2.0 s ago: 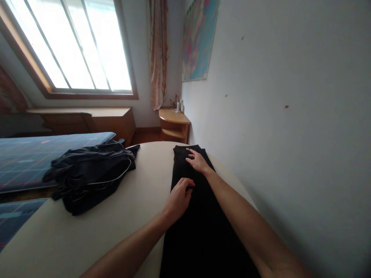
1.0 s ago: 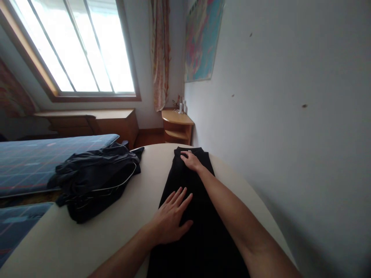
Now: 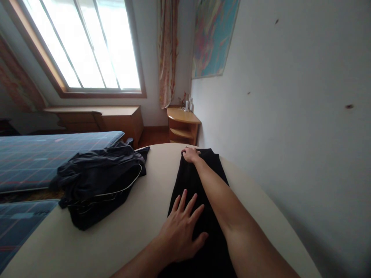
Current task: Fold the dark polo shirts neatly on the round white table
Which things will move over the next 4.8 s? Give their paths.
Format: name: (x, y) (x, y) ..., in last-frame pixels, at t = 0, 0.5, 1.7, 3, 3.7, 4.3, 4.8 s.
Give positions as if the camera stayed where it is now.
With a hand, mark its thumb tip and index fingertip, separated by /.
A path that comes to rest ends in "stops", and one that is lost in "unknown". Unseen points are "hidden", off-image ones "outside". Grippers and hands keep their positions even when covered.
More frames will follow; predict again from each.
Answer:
black polo shirt: (202, 204) (202, 204) (208, 213) (198, 216) (198, 224) stops
left hand: (204, 237)/(206, 205) (204, 236)/(206, 206) (203, 223)/(205, 206) (197, 216)/(192, 196) (183, 271)/(189, 241) outside/(191, 270) outside
right hand: (184, 152)/(181, 152) (190, 151)/(188, 148) (196, 160)/(196, 155) (195, 175)/(196, 167) (198, 204)/(196, 187) (195, 199)/(191, 188) (193, 195)/(188, 182)

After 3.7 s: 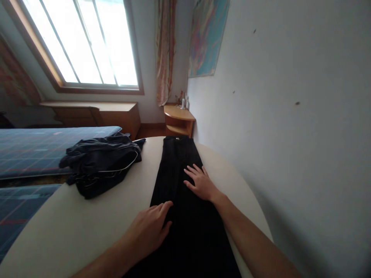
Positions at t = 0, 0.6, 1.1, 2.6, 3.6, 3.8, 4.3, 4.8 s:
left hand: (168, 222)/(174, 205) (161, 243)/(174, 223) (163, 241)/(174, 233) (166, 273)/outside outside/(195, 269) (185, 275)/(201, 262) (177, 253)/(186, 213) (174, 242)/(180, 207)
right hand: (184, 182)/(184, 170) (182, 178)/(180, 171) (181, 175)/(178, 166) (181, 173)/(178, 166) (181, 169)/(178, 162) (182, 169)/(179, 161) (183, 172)/(185, 164) (180, 175)/(181, 166)

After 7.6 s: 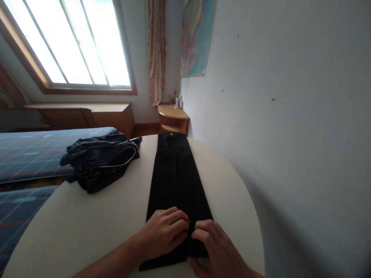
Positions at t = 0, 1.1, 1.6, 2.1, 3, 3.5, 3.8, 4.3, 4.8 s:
left hand: (186, 230)/(188, 231) (186, 240)/(191, 238) (177, 249)/(193, 213) (180, 251)/(199, 235) outside/(174, 260) outside/(172, 270) (177, 255)/(180, 252) (188, 261)/(196, 258) (192, 261)/(189, 260)
right hand: (197, 251)/(192, 238) (217, 258)/(203, 255) (190, 199)/(183, 196) (179, 189)/(174, 176) (191, 229)/(184, 205) (198, 275)/(192, 265) (199, 268)/(191, 272) (186, 187)/(180, 189) (181, 180)/(179, 180)

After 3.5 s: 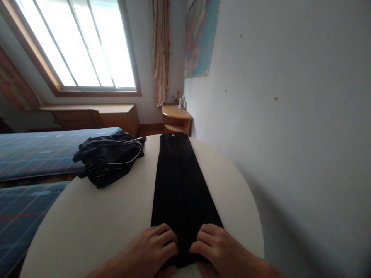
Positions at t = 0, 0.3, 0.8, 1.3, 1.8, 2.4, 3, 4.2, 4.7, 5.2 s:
left hand: (173, 268)/(175, 258) (180, 245)/(183, 243) (190, 251)/(198, 249) (194, 251)/(191, 251) (191, 260)/(200, 252) (194, 247)/(194, 247) (188, 263)/(195, 253) (171, 268)/(172, 265) (159, 247)/(172, 240) unknown
right hand: (200, 265)/(194, 256) (201, 258)/(193, 261) (189, 184)/(183, 186) (184, 178)/(182, 177) (183, 180)/(179, 172) (182, 175)/(182, 176) (180, 186)/(179, 173) (193, 269)/(193, 258) (194, 245)/(189, 244) (214, 263)/(199, 268)

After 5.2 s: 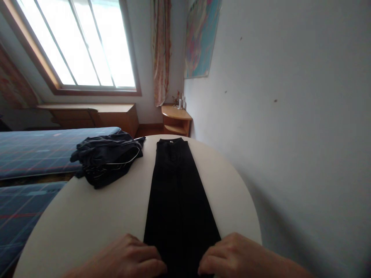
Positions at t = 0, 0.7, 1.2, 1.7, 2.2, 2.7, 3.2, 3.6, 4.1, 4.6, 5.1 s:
black polo shirt: (178, 197) (176, 179) (179, 205) (178, 200) (180, 203) (180, 201) stops
right hand: (212, 268)/(197, 272) (188, 174)/(184, 170) (195, 212)/(194, 208) (189, 173)/(188, 169) (187, 182)/(188, 179) (166, 168)/(172, 164) (171, 169)/(167, 168) (172, 167)/(169, 167) (187, 163)/(183, 163) (190, 163)/(186, 164) (186, 173)/(184, 170)

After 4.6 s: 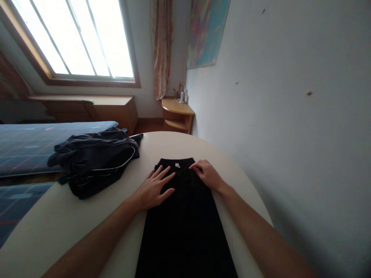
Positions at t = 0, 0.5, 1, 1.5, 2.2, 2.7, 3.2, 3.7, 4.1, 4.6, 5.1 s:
black polo shirt: (181, 212) (181, 213) (181, 213) (181, 213) (182, 218) (180, 208) (180, 206) stops
left hand: (173, 190)/(177, 174) (171, 187)/(173, 172) (160, 191)/(158, 186) (159, 193)/(160, 188) (157, 174)/(158, 172) (161, 157)/(165, 155) (168, 163)/(166, 161) (167, 163)/(178, 157) (164, 160)/(166, 154) (162, 158)/(163, 157) (168, 162)/(167, 155)
right hand: (194, 168)/(189, 169) (189, 181)/(186, 177) (200, 190)/(204, 187) (200, 193)/(202, 189) (209, 172)/(207, 171) (195, 156)/(191, 154) (184, 164)/(183, 159) (185, 163)/(181, 160) (188, 161)/(185, 155) (185, 159)/(184, 158) (180, 162)/(181, 159)

